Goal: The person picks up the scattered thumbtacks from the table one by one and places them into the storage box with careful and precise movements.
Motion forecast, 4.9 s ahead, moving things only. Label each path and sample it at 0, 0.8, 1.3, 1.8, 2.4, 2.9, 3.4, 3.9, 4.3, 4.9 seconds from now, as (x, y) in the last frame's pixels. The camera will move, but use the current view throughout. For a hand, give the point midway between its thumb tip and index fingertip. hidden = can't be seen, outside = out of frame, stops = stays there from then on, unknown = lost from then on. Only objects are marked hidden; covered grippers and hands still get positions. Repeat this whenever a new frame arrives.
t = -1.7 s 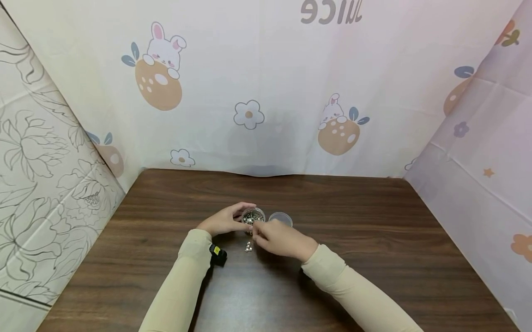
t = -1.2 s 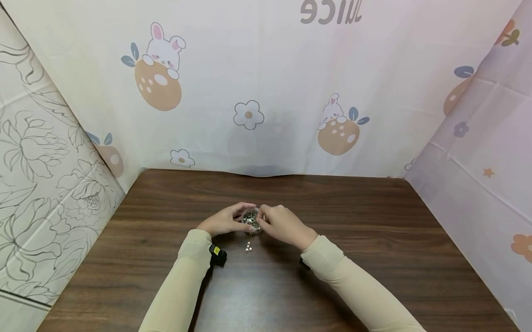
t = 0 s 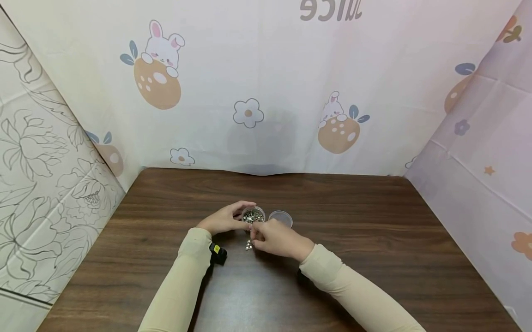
silver thumbtack: (250, 247) hidden hidden hidden (251, 246) (255, 234) (259, 222) (255, 218) hidden hidden

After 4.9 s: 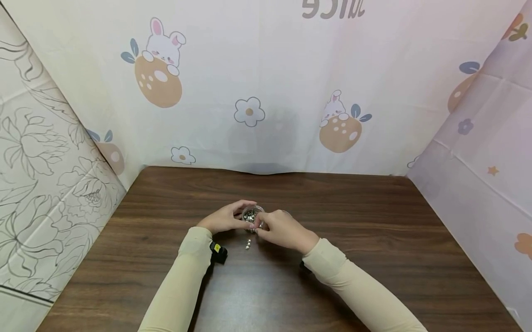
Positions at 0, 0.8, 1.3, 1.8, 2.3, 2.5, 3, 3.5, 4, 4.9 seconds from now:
silver thumbtack: (249, 241) (249, 241) (249, 240) (251, 240) (253, 241) (255, 241) (259, 237) (259, 221) (254, 215) hidden
right hand: (264, 231) (258, 241) (260, 243) (261, 243) (262, 243) (263, 244) (267, 239) (266, 223) (263, 217) (260, 229)

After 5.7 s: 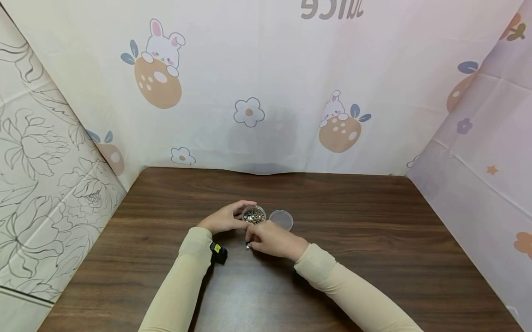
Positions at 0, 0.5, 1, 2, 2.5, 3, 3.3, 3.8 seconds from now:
silver thumbtack: (248, 243) (249, 244) (249, 244) (250, 244) (250, 243) (253, 221) (258, 213) hidden
right hand: (257, 244) (256, 245) (258, 245) (257, 242) (257, 241) (262, 223) (267, 215) (268, 213)

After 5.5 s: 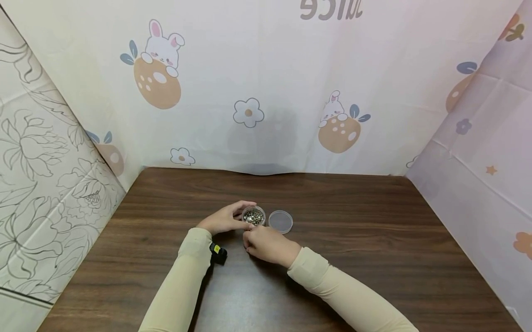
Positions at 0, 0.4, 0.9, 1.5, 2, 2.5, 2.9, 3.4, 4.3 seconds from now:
silver thumbtack: hidden hidden hidden (252, 245) (253, 231) (257, 218) (257, 216) hidden hidden
right hand: (255, 250) (257, 250) (257, 252) (260, 246) (261, 233) (265, 221) (265, 219) (265, 223) (266, 237)

